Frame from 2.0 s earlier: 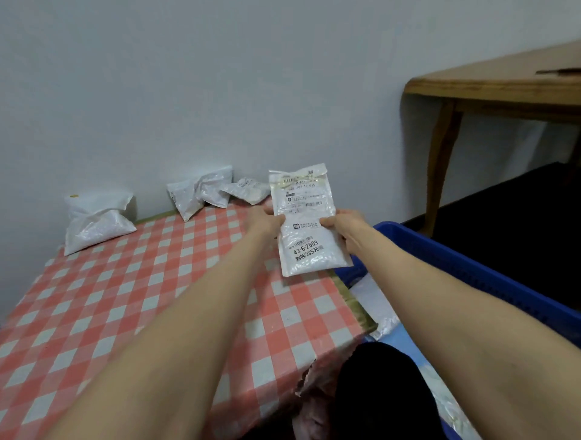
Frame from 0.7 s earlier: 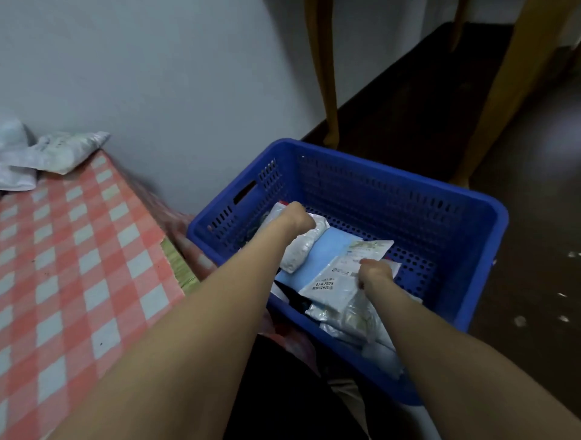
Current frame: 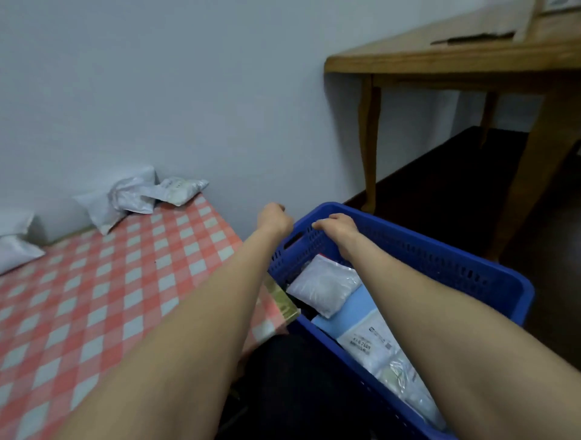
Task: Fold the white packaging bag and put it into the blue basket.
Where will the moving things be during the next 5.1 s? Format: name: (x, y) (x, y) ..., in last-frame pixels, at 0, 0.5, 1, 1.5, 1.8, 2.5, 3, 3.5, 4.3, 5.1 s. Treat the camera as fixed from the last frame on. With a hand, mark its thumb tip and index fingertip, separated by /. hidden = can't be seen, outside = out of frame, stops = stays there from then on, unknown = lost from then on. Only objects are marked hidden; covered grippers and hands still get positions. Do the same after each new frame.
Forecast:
small white mailer bag with printed label: (177, 190) (177, 190) (177, 190) (177, 190) (173, 188) (162, 221) (170, 253) (170, 249) (172, 259) (178, 260)
left hand: (285, 222)/(280, 211) (169, 232)/(170, 214) (118, 240)/(121, 225) (111, 230)/(107, 218) (129, 224)/(127, 216) (96, 211)/(80, 224) (110, 224)/(109, 229) (102, 236)/(98, 246) (153, 283)/(155, 263) (157, 265)/(158, 251)
right hand: (310, 224)/(323, 218) (196, 209)/(220, 195) (147, 219)/(164, 208) (161, 204)/(178, 188) (155, 198)/(170, 191) (175, 209)/(173, 203) (175, 227)/(173, 212) (173, 240)/(179, 239) (162, 278)/(177, 262) (163, 257)/(173, 248)

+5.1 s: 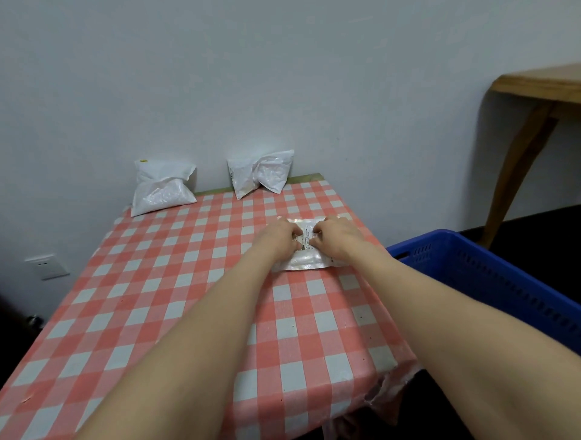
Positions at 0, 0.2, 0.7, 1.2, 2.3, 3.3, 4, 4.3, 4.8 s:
left hand: (301, 242)/(301, 229) (301, 245)/(300, 233) (298, 229)/(300, 224) (300, 236)/(303, 229) (297, 265)/(298, 259) (300, 232)/(299, 217) (302, 236)/(300, 220) stops
right hand: (309, 237)/(314, 232) (310, 239)/(317, 234) (315, 225)/(316, 229) (315, 232)/(314, 228) (327, 260)/(325, 255) (310, 231)/(309, 214) (310, 236)/(310, 220) stops

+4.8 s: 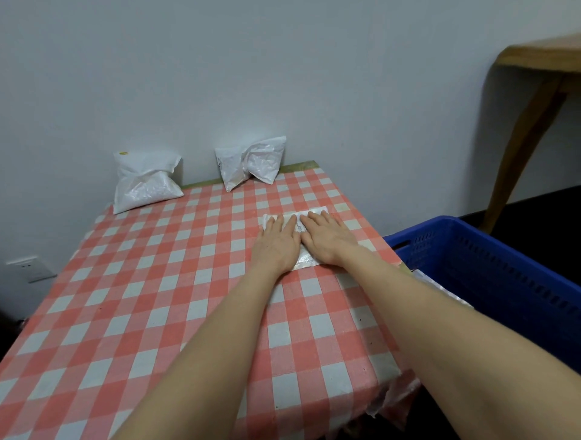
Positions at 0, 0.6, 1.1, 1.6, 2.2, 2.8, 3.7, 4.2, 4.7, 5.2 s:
small white mailer bag with printed label: (300, 239) (306, 233) (304, 239) (305, 246) (304, 248) (303, 248) (304, 248) (303, 248) (314, 246) (328, 249)
left hand: (293, 229)/(291, 213) (290, 204)/(259, 190) (273, 221)/(264, 229) (296, 225)/(293, 204) (298, 236)/(294, 216) (298, 235)/(295, 218) (297, 236)/(293, 218) (297, 236)/(292, 217) (290, 227)/(276, 213) (301, 227)/(284, 218)
right hand: (303, 230)/(302, 214) (334, 215)/(322, 202) (322, 222)/(335, 217) (309, 224)/(310, 202) (308, 234)/(310, 215) (308, 234)/(310, 216) (309, 232)/(312, 215) (308, 231)/(311, 214) (343, 220)/(343, 206) (339, 228)/(351, 231)

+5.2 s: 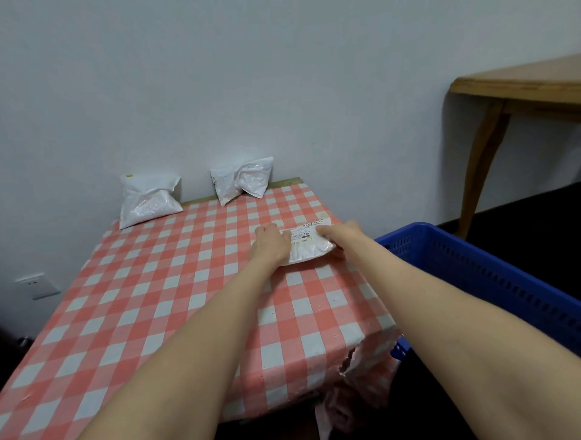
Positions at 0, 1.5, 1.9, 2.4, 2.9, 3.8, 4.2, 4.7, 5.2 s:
small white mailer bag with printed label: (304, 242) (489, 291) (472, 325) (461, 331) (464, 339) hidden hidden hidden hidden
plain white plastic mailer bag: (241, 179) (241, 179) (241, 179) (241, 179) (241, 179) (241, 179) (241, 179) (247, 177) (264, 186)
left hand: (285, 229)/(272, 223) (440, 271)/(435, 268) (436, 292)/(429, 286) (433, 292)/(425, 283) (408, 237)/(405, 222) (228, 202)/(228, 192) (225, 193)/(217, 191) (225, 175)/(218, 179) (236, 173)/(225, 186)
right hand: (316, 229)/(328, 232) (498, 332)/(491, 324) (478, 364)/(482, 363) (465, 351)/(473, 360) (439, 240)/(456, 230) (261, 190)/(273, 185) (257, 182)/(268, 181) (256, 181)/(261, 180) (285, 190)/(283, 181)

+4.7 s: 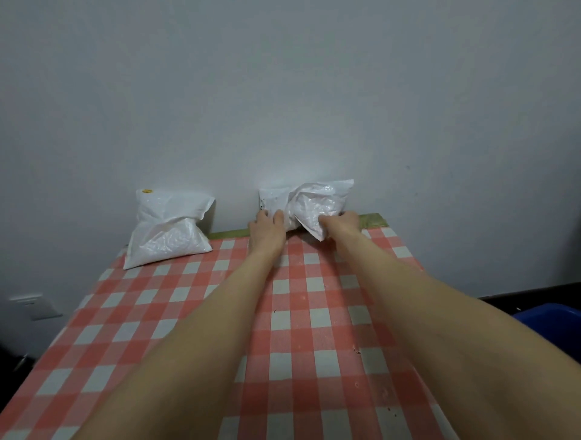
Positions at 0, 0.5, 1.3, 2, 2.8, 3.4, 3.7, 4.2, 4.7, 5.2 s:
plain white plastic mailer bag: (304, 207) (334, 234) (364, 283) (371, 330) (377, 324) (371, 339) (367, 352) (360, 353) stops
left hand: (276, 211)/(265, 212) (299, 223)/(276, 234) (319, 268)/(254, 278) (301, 305)/(285, 299) (311, 319)/(307, 283) (304, 331)/(287, 298) (294, 336)/(285, 312) (355, 366)/(342, 321) (355, 372)/(341, 326) (356, 374)/(341, 327)
right hand: (321, 221)/(326, 219) (377, 258)/(371, 239) (438, 307)/(427, 293) (452, 330)/(445, 334) (462, 302)/(454, 319) (483, 334)/(475, 335) (475, 339)/(489, 315) (383, 364)/(370, 319) (379, 369)/(369, 323) (376, 369)/(368, 323)

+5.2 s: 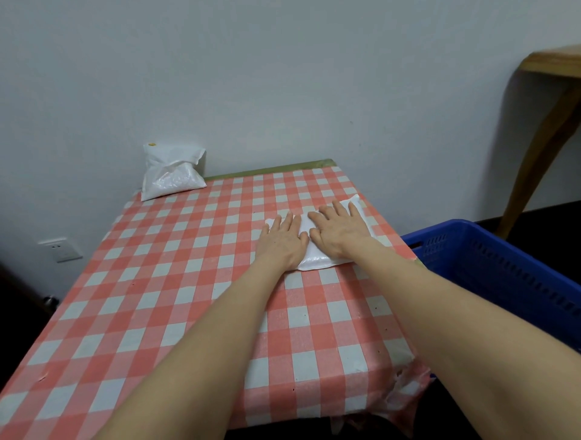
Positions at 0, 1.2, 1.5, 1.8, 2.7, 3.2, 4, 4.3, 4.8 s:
plain white plastic mailer bag: (310, 238) (321, 237) (326, 236) (323, 239) (322, 239) (314, 236) (313, 239) (313, 236) (315, 234)
left hand: (301, 230)/(295, 213) (311, 221)/(302, 205) (324, 219)/(320, 200) (325, 225)/(321, 208) (324, 228)/(322, 212) (304, 226)/(297, 208) (304, 231)/(296, 213) (306, 230)/(296, 213) (308, 222)/(298, 205)
right hand: (313, 225)/(311, 208) (330, 208)/(328, 190) (332, 218)/(334, 199) (333, 223)/(336, 205) (332, 225)/(335, 208) (321, 225)/(325, 206) (319, 229)/(325, 210) (321, 227)/(325, 209) (323, 223)/(329, 205)

